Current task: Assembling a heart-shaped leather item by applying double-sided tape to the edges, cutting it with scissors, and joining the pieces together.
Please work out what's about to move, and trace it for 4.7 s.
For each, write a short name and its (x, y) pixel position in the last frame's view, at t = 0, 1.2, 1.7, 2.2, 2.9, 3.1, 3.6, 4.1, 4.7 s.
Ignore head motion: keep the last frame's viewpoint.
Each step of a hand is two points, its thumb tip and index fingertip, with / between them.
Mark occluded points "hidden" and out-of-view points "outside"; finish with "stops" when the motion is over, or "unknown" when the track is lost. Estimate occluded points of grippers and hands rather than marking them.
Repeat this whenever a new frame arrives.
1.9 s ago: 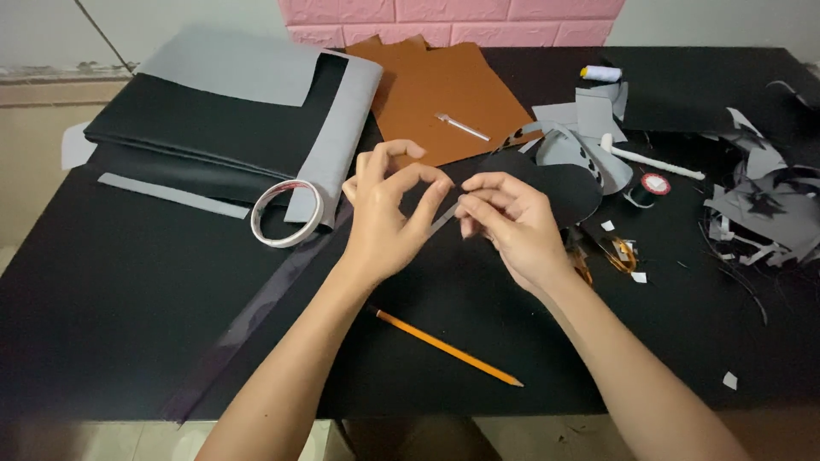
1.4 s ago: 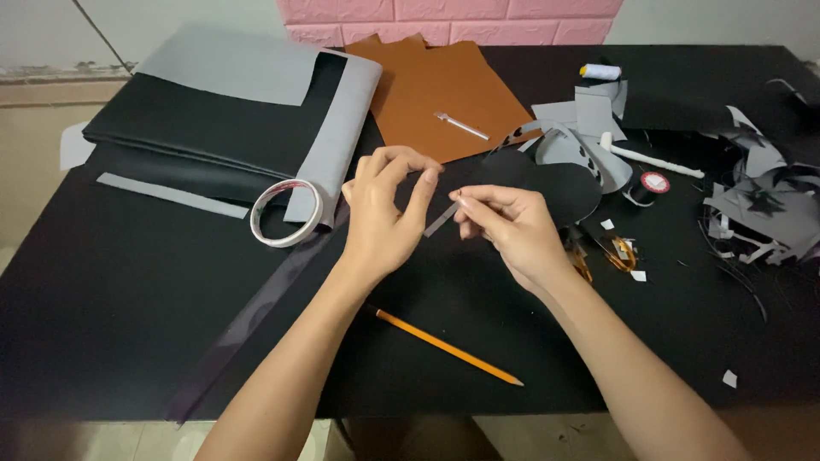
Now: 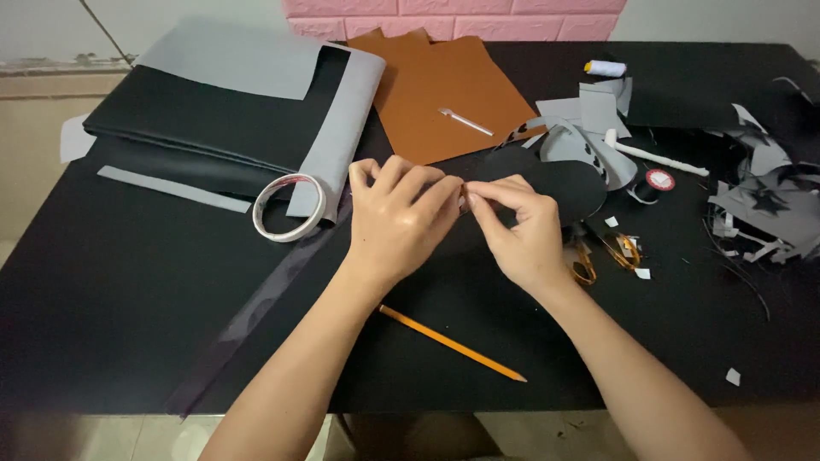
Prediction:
left hand: (453, 194)/(462, 185) (456, 193)/(462, 188) (449, 187)/(454, 180) (459, 188)/(462, 187) (457, 198)/(464, 192) (458, 197)/(467, 190) (453, 199)/(461, 192) (444, 181)/(451, 175) (484, 214)/(489, 215)
right hand: (470, 196)/(458, 186) (474, 196)/(463, 184) (476, 198)/(461, 188) (467, 197)/(458, 187) (472, 195)/(470, 183) (474, 194)/(469, 182) (477, 201)/(464, 191) (475, 190)/(468, 184) (473, 190)/(472, 176)

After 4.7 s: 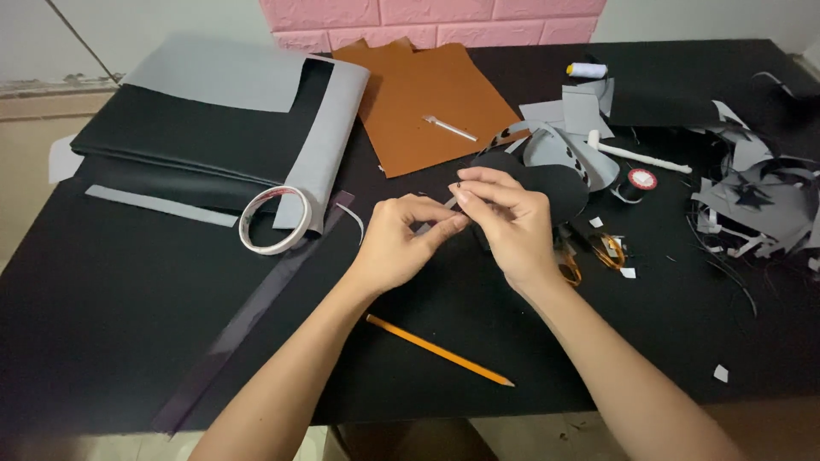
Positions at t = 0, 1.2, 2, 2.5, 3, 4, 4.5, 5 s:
sewing needle with black thread: (454, 191) (509, 155) (464, 205) (460, 203) (459, 221) (479, 174) (499, 172) (621, 138)
left hand: (465, 219)/(471, 220) (460, 235)/(466, 236) (420, 174)/(423, 173) (293, 136)/(300, 119) (473, 242)/(475, 189) (450, 215)/(451, 225) (457, 237)/(451, 237) (531, 189)/(499, 164)
right hand: (454, 196)/(453, 182) (519, 160)/(512, 155) (476, 214)/(472, 211) (472, 209)/(461, 173) (472, 226)/(467, 189) (484, 170)/(478, 177) (508, 168)/(502, 179) (630, 136)/(618, 146)

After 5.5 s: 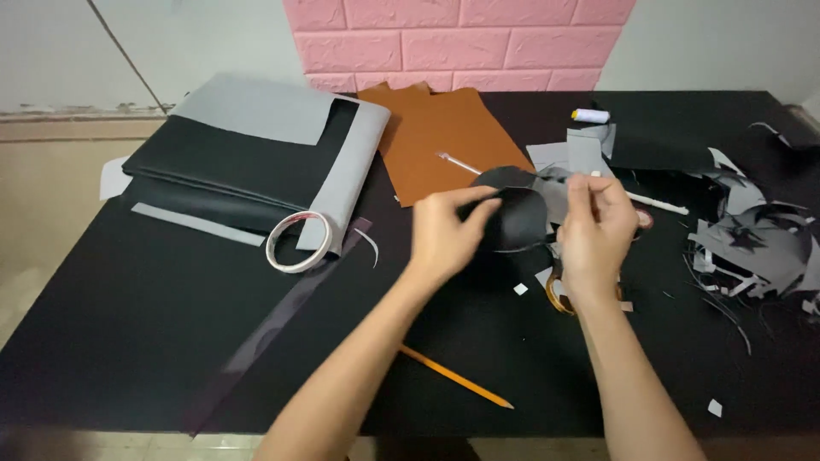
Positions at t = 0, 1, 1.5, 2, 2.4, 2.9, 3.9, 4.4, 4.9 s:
black heart-shaped leather piece: (507, 215) (473, 244) (464, 241) (466, 244) (469, 243) (470, 244) (473, 236) (470, 237) (466, 239)
sewing needle with black thread: (575, 178) (485, 217) (517, 213) (486, 214) stops
left hand: (495, 200)/(497, 189) (477, 221)/(483, 206) (461, 212)/(466, 202) (466, 214)/(470, 199) (467, 213)/(470, 197) (468, 214)/(473, 199) (471, 225)/(479, 212) (470, 213)/(474, 201) (459, 209)/(466, 198)
right hand: (577, 178)/(567, 186) (490, 224)/(489, 213) (519, 213)/(503, 184) (496, 223)/(491, 222) (500, 224)/(488, 224) (496, 224)/(485, 225) (492, 218)/(481, 222) (492, 221)/(481, 219) (493, 226)/(480, 231)

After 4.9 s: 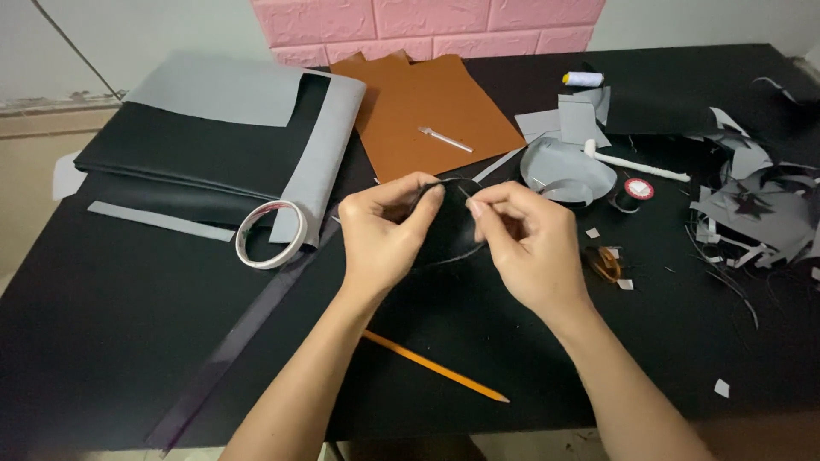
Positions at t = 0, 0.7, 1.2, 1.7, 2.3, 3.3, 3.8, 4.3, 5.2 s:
black heart-shaped leather piece: (446, 224) (454, 234) (455, 235) (455, 223) (443, 200) (456, 221) (453, 227) (454, 244) (422, 229)
sewing needle with black thread: (464, 193) (466, 197) (470, 199) (469, 197) (456, 187) (465, 185) (477, 166) (577, 93) (656, 185)
left hand: (438, 190)/(444, 178) (454, 197)/(455, 186) (452, 197)/(460, 190) (443, 196)/(459, 186) (436, 187)/(447, 182) (453, 194)/(459, 188) (451, 195)/(456, 185) (457, 205)/(463, 194) (422, 190)/(433, 189)
right hand: (476, 208)/(462, 214) (477, 211)/(472, 206) (488, 210)/(480, 206) (478, 206)/(463, 211) (468, 207)/(457, 199) (481, 158)/(482, 161) (474, 136)/(460, 162) (579, 92)/(568, 111) (673, 172)/(696, 119)

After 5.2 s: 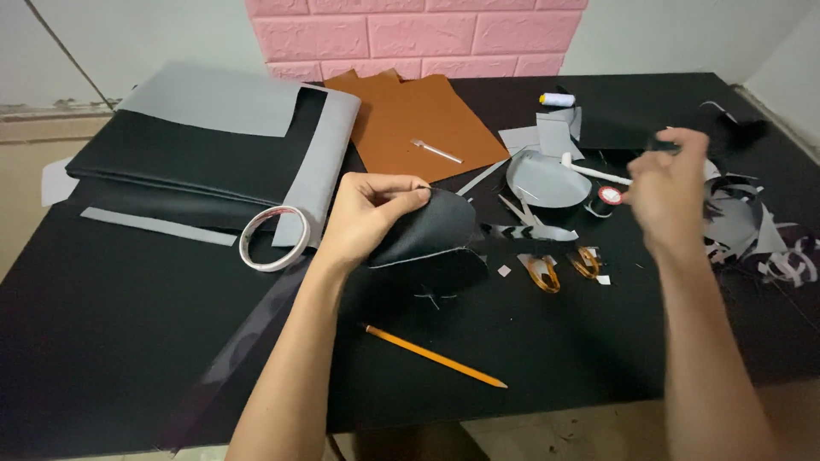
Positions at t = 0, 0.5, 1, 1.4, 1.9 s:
black heart-shaped leather piece: (425, 230) (435, 232) (444, 224) (459, 204) (472, 220)
sewing needle with black thread: (628, 192) (455, 195) (457, 184) (471, 175) (497, 172)
left hand: (426, 194)/(435, 194) (439, 207)/(443, 193) (448, 198)/(437, 163) (496, 234)/(468, 177) (453, 194)/(461, 186)
right hand: (642, 180)/(660, 135) (475, 194)/(459, 190) (481, 193)/(469, 182) (482, 184)/(476, 175) (505, 174)/(501, 177)

